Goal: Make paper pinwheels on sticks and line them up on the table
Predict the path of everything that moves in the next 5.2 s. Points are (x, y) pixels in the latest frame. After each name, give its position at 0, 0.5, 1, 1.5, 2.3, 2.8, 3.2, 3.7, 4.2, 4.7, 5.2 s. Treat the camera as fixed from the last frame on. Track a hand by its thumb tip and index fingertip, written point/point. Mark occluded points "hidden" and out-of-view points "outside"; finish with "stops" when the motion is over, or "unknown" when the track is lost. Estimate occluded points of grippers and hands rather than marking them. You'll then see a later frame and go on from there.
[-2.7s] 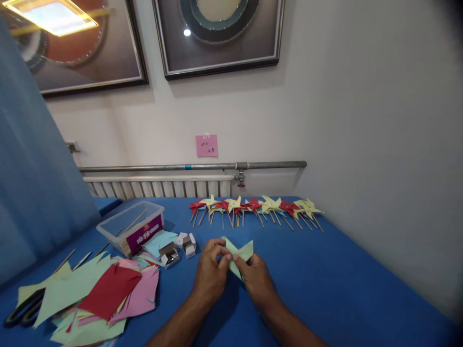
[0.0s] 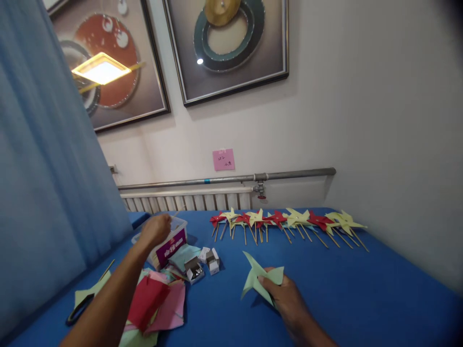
left hand: (173, 228)/(178, 226) (240, 275)/(241, 288) (243, 281)/(247, 292) (243, 282)/(247, 291) (242, 281)/(247, 291) (242, 282)/(247, 290) (241, 282)/(247, 291) (241, 282)/(246, 291) (241, 282)/(247, 291) (243, 282)/(246, 294) (244, 282)/(244, 294)
right hand: (257, 273)/(260, 272) (262, 267)/(266, 267) (261, 268)/(266, 268) (259, 268)/(265, 268) (260, 268)/(265, 268) (260, 268)/(264, 268) (260, 268)/(265, 268) (259, 268)/(265, 269) (259, 267)/(264, 269) (260, 266)/(264, 266) (261, 266)/(267, 267)

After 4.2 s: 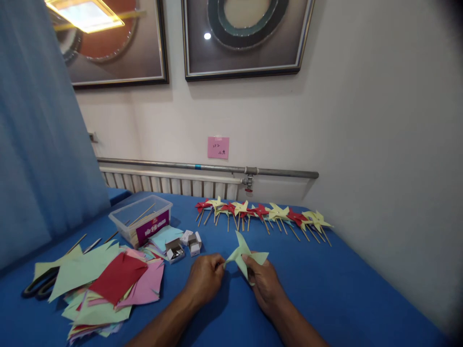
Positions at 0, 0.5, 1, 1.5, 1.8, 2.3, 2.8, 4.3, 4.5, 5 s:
light green paper pinwheel: (245, 254) (245, 254) (245, 252) (244, 253) (228, 236) (221, 230) (234, 226) (303, 214) stops
thin wooden stick: (225, 263) (225, 262) (226, 262) (229, 268) (223, 268) (221, 258) (237, 252) hidden hidden hidden
left hand: (221, 264)/(225, 272) (222, 264)/(224, 275) (224, 265)/(222, 275) (226, 269)/(221, 279) (232, 258)/(222, 263) (229, 252)/(221, 260) (234, 261)/(226, 267) unknown

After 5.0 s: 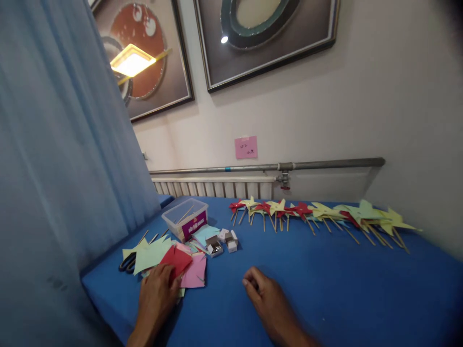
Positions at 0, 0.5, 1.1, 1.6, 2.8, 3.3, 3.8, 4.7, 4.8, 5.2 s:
red pinwheel paper: (176, 260) (174, 256) (179, 259) (194, 238) (270, 259) stops
left hand: (175, 273)/(176, 268) (165, 265)/(171, 266) (170, 260)/(171, 269) (187, 236)/(189, 239) (261, 247)/(256, 247) (261, 254)/(271, 258) (263, 256)/(272, 262) (266, 260)/(265, 264) (266, 259)/(266, 263) (262, 263)/(264, 266)
right hand: (245, 279)/(246, 289) (245, 276)/(247, 286) (245, 276)/(247, 287) (248, 262)/(246, 269) (268, 251)/(264, 252) unknown

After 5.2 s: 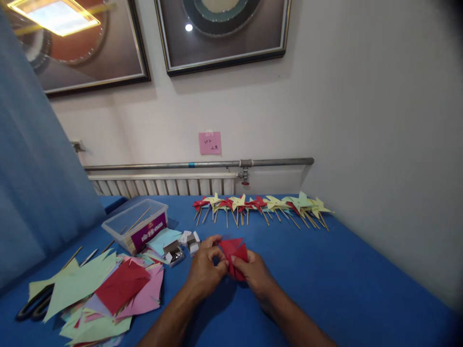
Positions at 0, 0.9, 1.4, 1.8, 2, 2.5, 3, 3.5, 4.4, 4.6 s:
red pinwheel paper: (234, 257) (232, 257) (225, 254) (223, 255) (227, 257) (229, 255) (228, 257) (230, 260) (222, 252) (224, 254)
left hand: (223, 263)/(225, 265) (229, 256)/(220, 261) (221, 250)/(214, 256) (222, 252)/(214, 258) (225, 254)/(216, 259) (227, 257)/(220, 261) (229, 257)/(219, 261) (228, 258)/(221, 261) (220, 250)/(213, 256) (224, 252)/(216, 257)
right hand: (227, 256)/(227, 255) (225, 253)/(226, 253) (229, 253)/(227, 241) (226, 258)/(224, 262) (226, 257)/(224, 261) (228, 261)/(230, 263) (228, 260)/(229, 262) (235, 246)/(237, 251) (233, 261)/(223, 258) (228, 257)/(226, 264)

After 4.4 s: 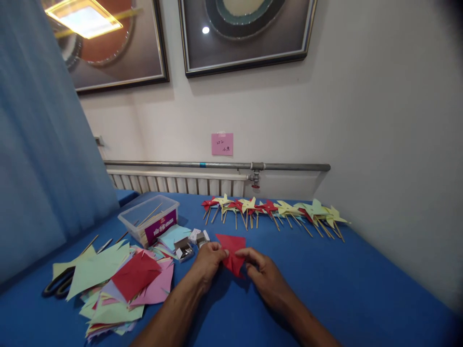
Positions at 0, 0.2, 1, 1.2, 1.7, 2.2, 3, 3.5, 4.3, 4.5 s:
red pinwheel paper: (232, 254) (235, 255) (237, 257) (238, 257) (239, 259) (235, 258) (235, 262) (237, 269) stops
left hand: (231, 251)/(223, 256) (234, 253)/(226, 257) (238, 247)/(229, 259) (240, 255)/(230, 260) (240, 258)/(232, 262) (232, 259)/(232, 263) (233, 262)/(231, 265) (231, 266)/(232, 266) (238, 267)/(234, 268) (239, 263)/(234, 267)
right hand: (244, 263)/(233, 259) (239, 258)/(236, 266) (239, 260)/(242, 264) (240, 261)/(243, 264) (249, 245)/(248, 247) (246, 254)/(243, 257) (241, 256)/(239, 264) (240, 258)/(236, 254) stops

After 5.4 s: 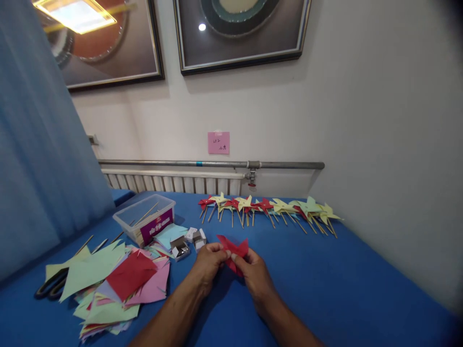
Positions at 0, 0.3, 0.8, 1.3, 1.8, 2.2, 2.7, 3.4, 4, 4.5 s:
left hand: (235, 252)/(227, 255) (231, 250)/(227, 252) (235, 251)/(229, 256) (177, 245)/(178, 246) (181, 247)/(183, 250) (181, 243)/(181, 247) (181, 250)/(184, 253) (180, 238)/(182, 242) (229, 252)/(227, 257) (233, 256)/(232, 259)

